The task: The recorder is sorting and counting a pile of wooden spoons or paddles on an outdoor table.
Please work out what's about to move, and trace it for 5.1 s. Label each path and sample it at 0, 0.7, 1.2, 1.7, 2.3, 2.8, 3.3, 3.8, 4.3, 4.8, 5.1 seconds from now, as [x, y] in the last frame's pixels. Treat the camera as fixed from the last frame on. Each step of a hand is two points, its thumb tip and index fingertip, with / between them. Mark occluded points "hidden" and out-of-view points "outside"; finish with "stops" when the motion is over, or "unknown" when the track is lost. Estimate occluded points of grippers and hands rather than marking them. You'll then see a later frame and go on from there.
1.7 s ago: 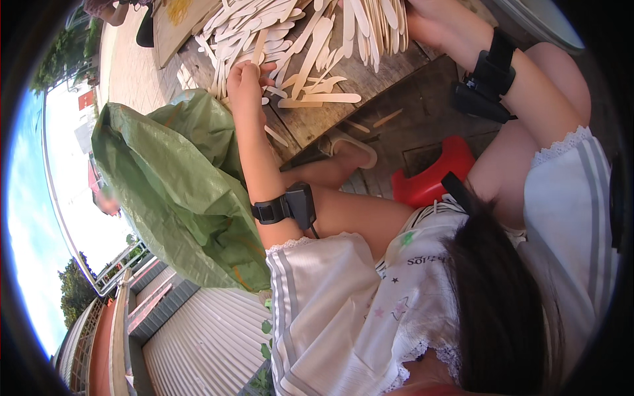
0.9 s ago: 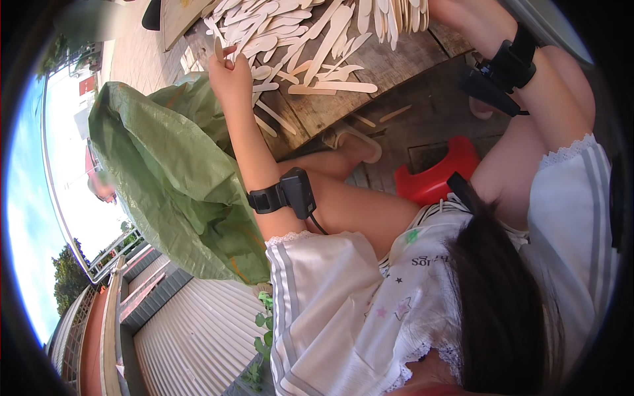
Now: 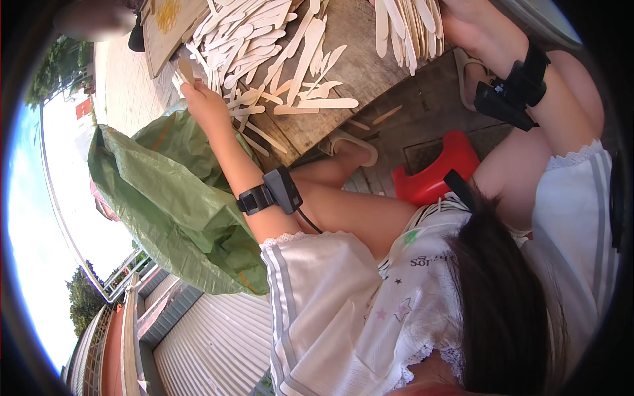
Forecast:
large bundle of wooden spoons: [409, 28] [422, 27] [421, 29] [425, 26] [421, 28] [416, 29] [420, 29] [419, 30] [418, 30] [412, 32] [400, 30]
small bunch of wooden spoons: [185, 75] [219, 53] [192, 59] [214, 55] [232, 44] [222, 57] [180, 57] [265, 34] [264, 29] stops
left hand: [202, 81]/[201, 81] [227, 63]/[223, 64] [209, 58]/[207, 52] [222, 62]/[215, 63] [243, 54]/[233, 52] [241, 59]/[238, 66] [201, 54]/[216, 55] [280, 35]/[263, 37] [272, 38]/[259, 40] stops

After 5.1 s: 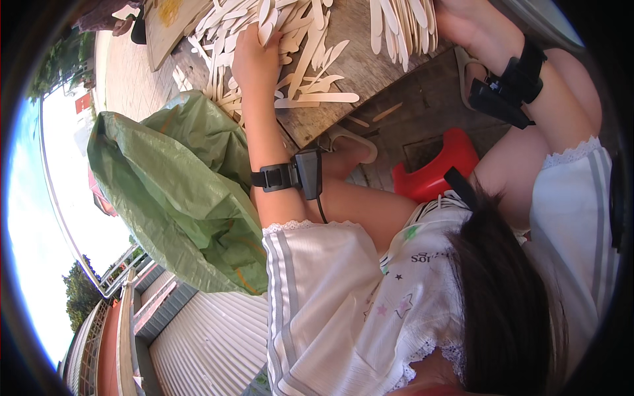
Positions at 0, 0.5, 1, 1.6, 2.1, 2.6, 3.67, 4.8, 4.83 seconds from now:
large bundle of wooden spoons: [404, 26] [396, 12] [400, 8] [399, 11] [398, 13] [401, 15] [373, 29] [306, 36] [306, 36]
small bunch of wooden spoons: [266, 22] [229, 36] [212, 54] [244, 31] [259, 46] [241, 48] [214, 93] [280, 66] [281, 66]
left hand: [278, 34]/[264, 36] [247, 34]/[243, 40] [237, 43]/[243, 53] [256, 42]/[254, 44] [276, 56]/[264, 62] [251, 62]/[247, 73] [223, 107]/[222, 89] [299, 76]/[293, 66] [300, 76]/[294, 65]
right hand: outside outside outside outside outside outside outside [275, 9]/[273, 24] [275, 8]/[272, 24]

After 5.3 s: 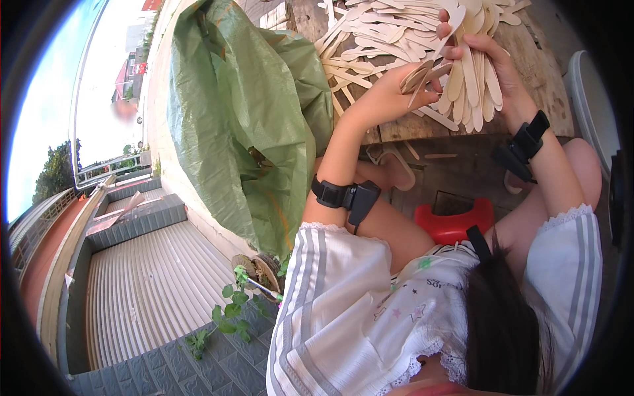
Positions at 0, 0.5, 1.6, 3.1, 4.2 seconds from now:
large bundle of wooden spoons: [471, 61] [464, 56] [426, 60] outside outside
small bunch of wooden spoons: [419, 76] [383, 43] hidden hidden hidden
left hand: [436, 99]/[432, 88] [398, 45]/[408, 55] [400, 47]/[395, 42] [404, 39]/[413, 37] [454, 120]/[469, 84]
right hand: [466, 30]/[439, 27] [455, 34]/[441, 34] [416, 49]/[401, 52] outside unknown

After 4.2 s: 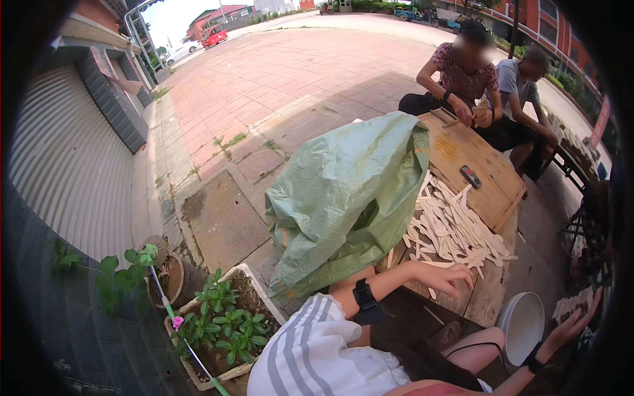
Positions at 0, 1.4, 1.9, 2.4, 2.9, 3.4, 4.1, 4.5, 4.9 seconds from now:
left hand: [455, 293]/[470, 283] [398, 290]/[399, 285] [380, 289]/[379, 282] [377, 285]/[376, 282] [382, 285]/[382, 283] [380, 286]/[376, 279] [386, 288]/[385, 288] stops

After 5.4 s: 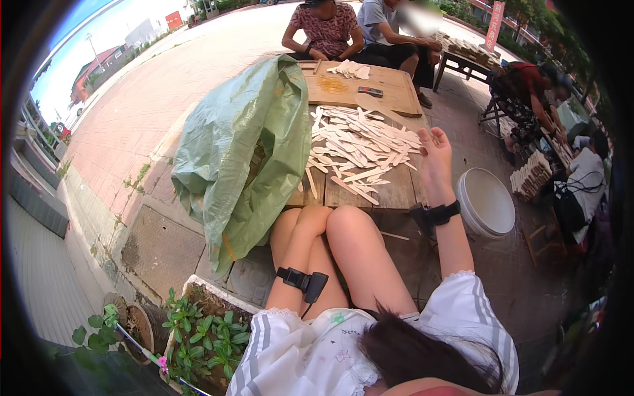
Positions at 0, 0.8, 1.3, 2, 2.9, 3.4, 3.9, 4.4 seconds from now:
few flat wooden spoons: [391, 114] [355, 144] [350, 127] [350, 132] [358, 147] [348, 146] [336, 146] [345, 151]
pair of flat wooden spoons: hidden hidden hidden [386, 134] [381, 144] [396, 132] [409, 137] [395, 151]
left hand: [328, 217]/[329, 218] [383, 146]/[396, 143] [359, 143]/[365, 129] [365, 149]/[369, 143] [373, 136]/[377, 134] [358, 134]/[366, 137] [336, 134]/[344, 134] [352, 142]/[357, 145]
right hand: [419, 132]/[427, 132] [396, 168]/[402, 163] [396, 148]/[404, 145] [407, 143]/[409, 143] [390, 156]/[386, 161] [405, 147]/[401, 151] [413, 147]/[409, 144] [386, 158]/[386, 166]

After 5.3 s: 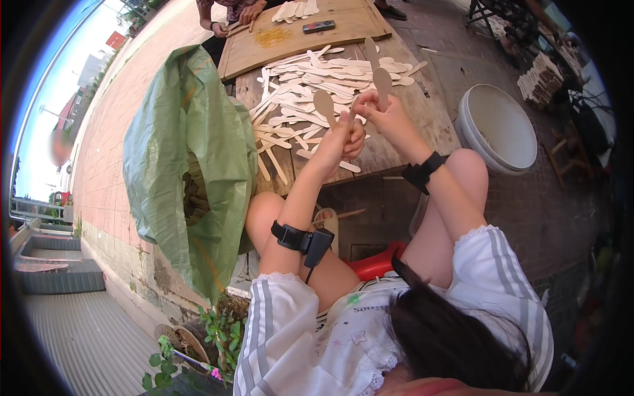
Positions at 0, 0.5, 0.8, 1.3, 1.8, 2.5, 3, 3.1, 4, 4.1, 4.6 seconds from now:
few flat wooden spoons: [332, 117] [337, 123] [351, 129] [354, 115] [321, 102] [319, 102] [296, 94] [299, 92] [370, 121] [370, 123] [383, 116]
pair of flat wooden spoons: [379, 79] [367, 88] [372, 83] [375, 78] [327, 110] [332, 119] hidden hidden hidden hidden hidden
left hand: [341, 107]/[348, 142] [340, 109]/[349, 142] [352, 115]/[375, 155] [356, 122]/[363, 128] [341, 110]/[337, 111] [318, 101]/[331, 113] [306, 99]/[312, 107] [312, 102]/[314, 109] [376, 146]/[367, 128] [380, 152]/[371, 127] [327, 149]/[327, 126]
right hand: [354, 109]/[353, 96] [360, 111]/[343, 110] [357, 108]/[358, 118] [358, 106]/[352, 104] [343, 125]/[332, 119] [335, 130]/[327, 134] [359, 117]/[364, 116] [357, 124]/[360, 122] [355, 103]/[352, 109] [363, 97]/[358, 107] [365, 104]/[372, 119]

